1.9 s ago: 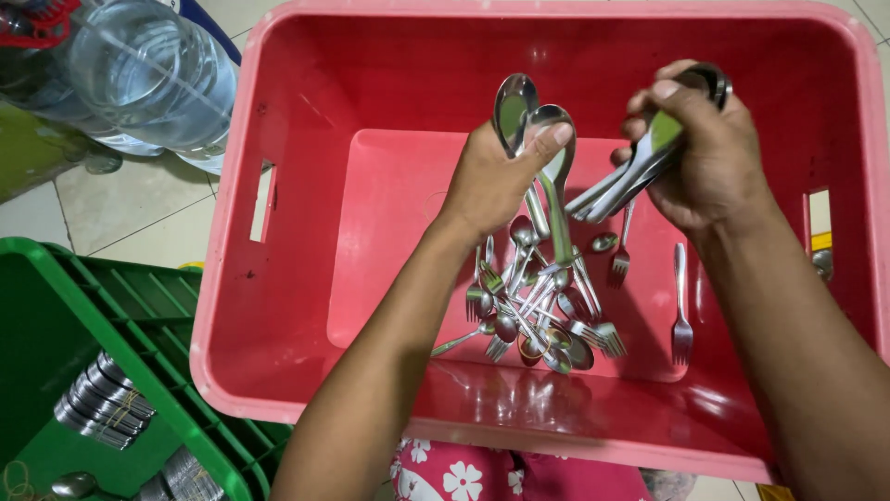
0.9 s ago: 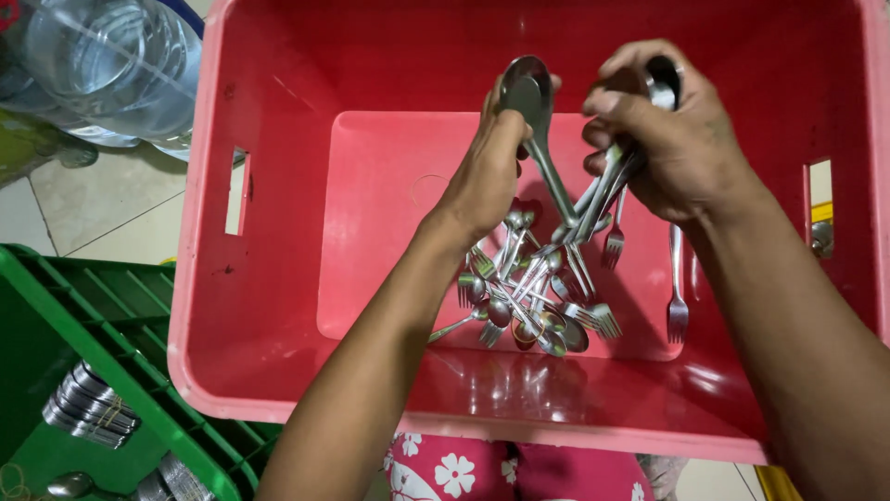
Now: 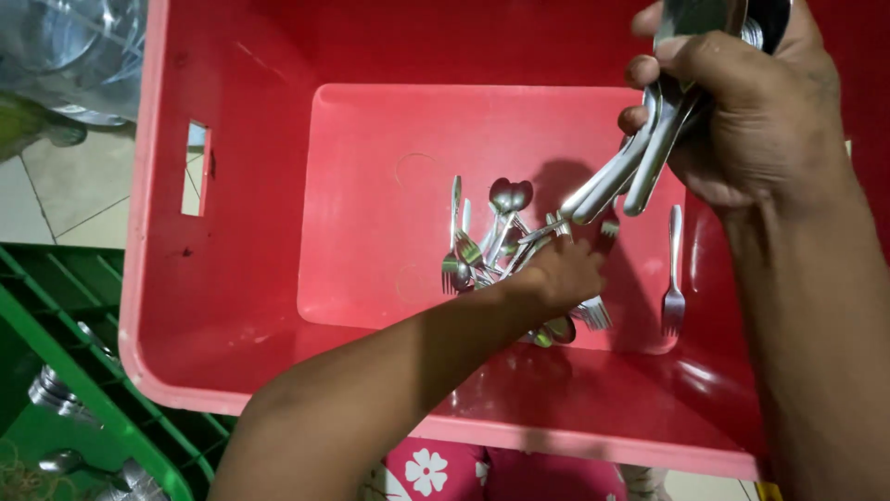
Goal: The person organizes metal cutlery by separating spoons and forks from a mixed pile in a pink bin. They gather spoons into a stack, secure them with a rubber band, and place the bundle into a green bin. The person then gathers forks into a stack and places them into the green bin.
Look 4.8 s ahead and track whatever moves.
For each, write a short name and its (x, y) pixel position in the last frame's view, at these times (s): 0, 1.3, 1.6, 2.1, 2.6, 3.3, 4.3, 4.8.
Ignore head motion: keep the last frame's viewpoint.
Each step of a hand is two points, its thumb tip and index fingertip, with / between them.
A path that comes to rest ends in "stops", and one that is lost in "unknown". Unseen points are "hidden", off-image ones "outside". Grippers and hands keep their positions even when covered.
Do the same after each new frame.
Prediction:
stack of large metal spoons: (674, 104) (645, 159) (647, 142) (618, 188) (588, 203) (483, 222) (194, 312) (189, 302)
left hand: (571, 280)/(574, 276) (605, 115)/(551, 95) (629, 105)/(553, 87) (551, 214)/(583, 210) (522, 219)/(563, 273) (373, 182)/(410, 226) (172, 251)/(216, 308) (206, 245)/(243, 287)
right hand: (672, 48)/outside (659, 95)/(639, 58) (675, 86)/(662, 29) (646, 91)/outside (642, 99)/(605, 48) (516, 272)/(552, 185) (470, 270)/(468, 254) (529, 284)/(531, 288)

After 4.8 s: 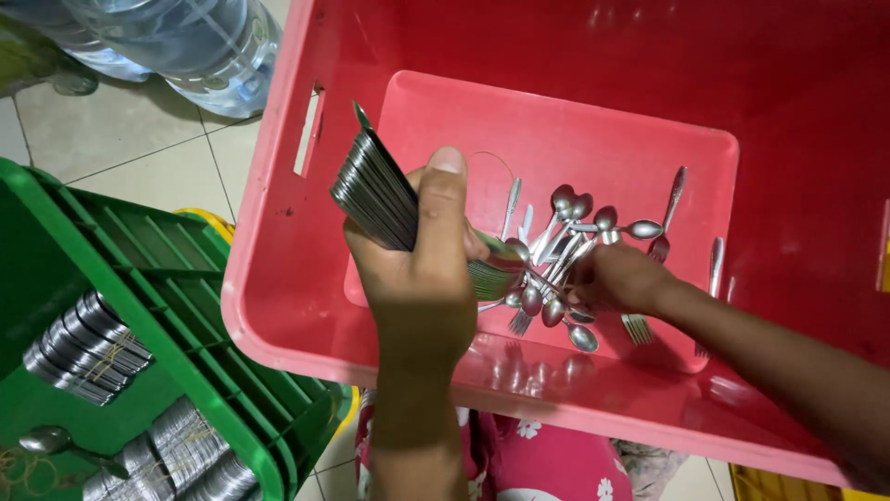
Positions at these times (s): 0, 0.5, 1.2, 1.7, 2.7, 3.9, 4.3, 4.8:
stack of large metal spoons: (410, 225) (528, 208) (644, 253) (688, 250) (597, 205) (677, 255) (720, 347) (595, 191)
yellow rubber band: hidden (649, 211) (727, 246) (729, 200) (628, 211) (873, 337) (701, 283) (641, 249)
left hand: (445, 174)/(464, 220) (570, 195)/(551, 248) (647, 303)/(636, 215) (713, 328)/(685, 272) (615, 291)/(616, 285) (667, 324)/(663, 293) (679, 384)/(674, 353) (615, 263)/(602, 257)
right hand: (587, 294)/(587, 299) (657, 238)/(663, 238) (711, 321)/(692, 229) (701, 248)/(707, 212) (838, 286)/(748, 271) (850, 401)/outside (695, 215)/(663, 170) (837, 400)/(781, 394)

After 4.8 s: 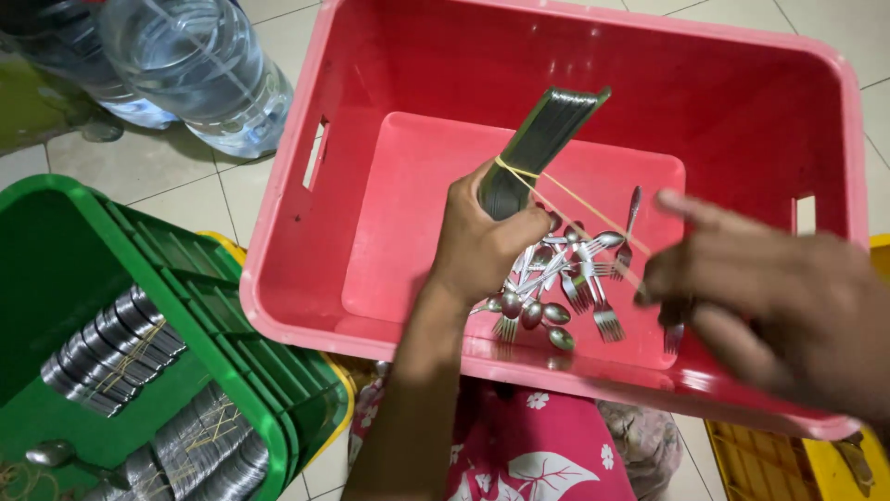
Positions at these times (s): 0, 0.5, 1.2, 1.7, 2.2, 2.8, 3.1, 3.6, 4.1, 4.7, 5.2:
stack of large metal spoons: (521, 164) (581, 173) (604, 239) (511, 160) (524, 164) (533, 176) (556, 209) (554, 225) (584, 236) (572, 249) (530, 242)
yellow rubber band: (556, 203) (637, 198) (606, 220) (521, 174) (545, 176) (574, 203) (563, 206) (564, 217) (590, 224) (576, 246) (536, 236)
left hand: (541, 218)/(531, 214) (601, 232)/(597, 219) (580, 282)/(581, 259) (529, 217)/(531, 211) (548, 223)/(549, 203) (549, 224)/(541, 204) (549, 246)/(537, 226) (535, 258)/(535, 240) (560, 269)/(562, 249) (537, 293)/(548, 253) (474, 301)/(451, 264)
right hand: (695, 298)/(656, 297) (821, 235)/(796, 144) (590, 176)/(577, 188) (620, 248)/(569, 223) (672, 223)/(624, 211) (677, 134)/(608, 94) (638, 158)/(600, 135) (579, 195)/(564, 198) (620, 170)/(613, 191) (614, 291)/(566, 209) (573, 251)/(547, 237)

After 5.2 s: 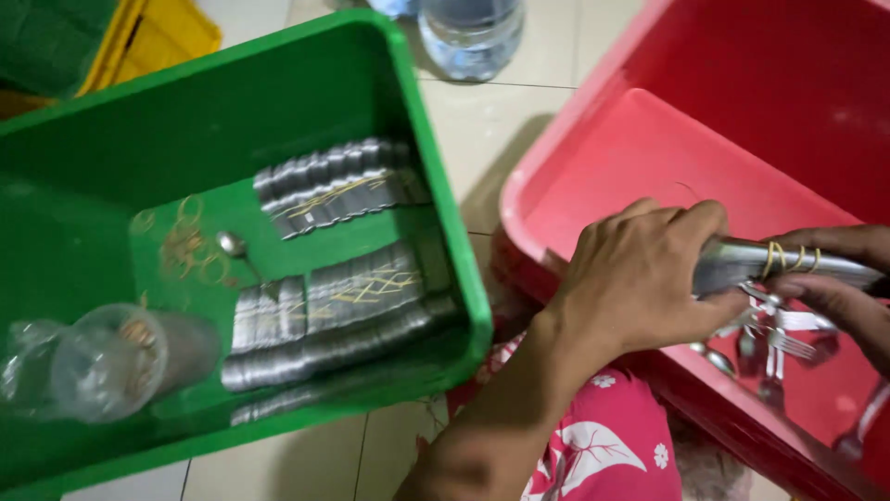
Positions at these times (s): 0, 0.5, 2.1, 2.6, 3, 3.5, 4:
stack of large metal spoons: (772, 262) (554, 252) (244, 215) (227, 210) hidden hidden hidden
yellow rubber band: (786, 259) (568, 262) (252, 225) hidden hidden hidden hidden
left hand: (724, 293)/(705, 245) (463, 281)/(456, 223) (247, 224)/(217, 205) (231, 237)/(215, 234) unknown
right hand: (786, 292)/(755, 265) (584, 302)/(569, 234) unknown

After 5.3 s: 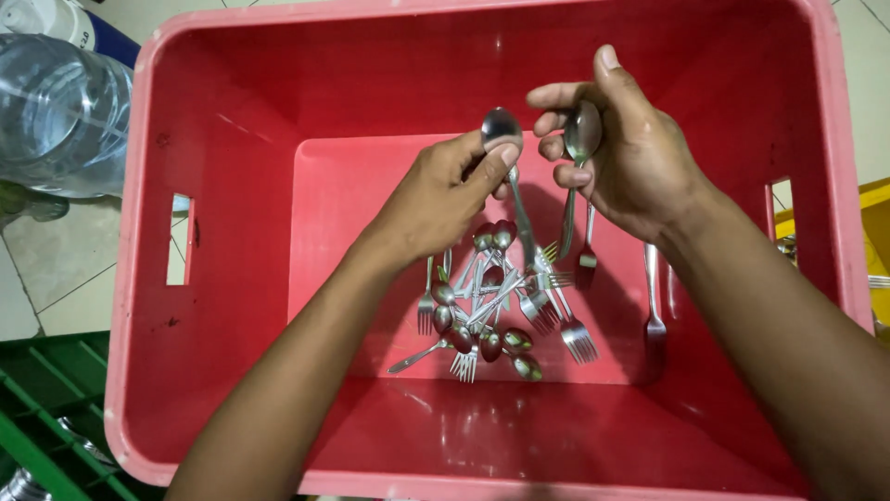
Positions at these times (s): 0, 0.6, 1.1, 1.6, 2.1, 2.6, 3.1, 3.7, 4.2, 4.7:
bunch of small metal spoons: (577, 164) (611, 194) (577, 168) (557, 152) (567, 112) (660, 133) (619, 138) (596, 145) (626, 128) (612, 136)
small metal teaspoon: (512, 170) (510, 177) (516, 158) (505, 150) (513, 152) (536, 164) (518, 164) (575, 126) hidden hidden
left hand: (512, 153)/(522, 169) (509, 157)/(545, 173) (538, 169)/(562, 176) (508, 178)/(495, 232) (508, 178)/(509, 216) (534, 188)/(533, 216) (513, 190)/(513, 209) (551, 197)/(554, 234) (569, 281)/(542, 312) (476, 254)/(463, 236)
right hand: (611, 50)/(534, 96) (648, 69)/(537, 130) (559, 151)/(540, 100) (573, 109)/(578, 86) (560, 105)/(549, 102) (695, 38)/(663, 34) (591, 85)/(577, 119) (582, 102)/(566, 85) (628, 58)/(604, 84) (582, 93)/(577, 83)

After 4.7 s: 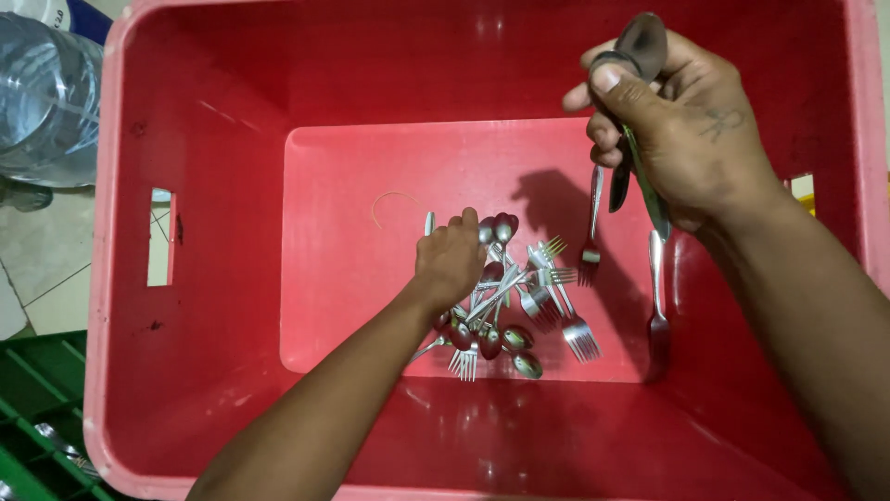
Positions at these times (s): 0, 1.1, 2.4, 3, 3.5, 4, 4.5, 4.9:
bunch of small metal spoons: (633, 122) (594, 138) (598, 131) (602, 137) (577, 137) (610, 126) (575, 153) (572, 179)
left hand: (479, 247)/(465, 229) (494, 219)/(476, 206) (522, 192)/(531, 195) (465, 243)/(457, 241) (549, 216)/(537, 216) (449, 265)/(436, 255) (489, 190)/(477, 189) (506, 169)/(495, 142)
right hand: (600, 74)/(594, 63) (590, 105)/(564, 102) (585, 87)/(571, 97) (563, 135)/(563, 96) (555, 135)/(538, 121) (592, 92)/(577, 94) (533, 176)/(530, 158) (548, 173)/(534, 162)

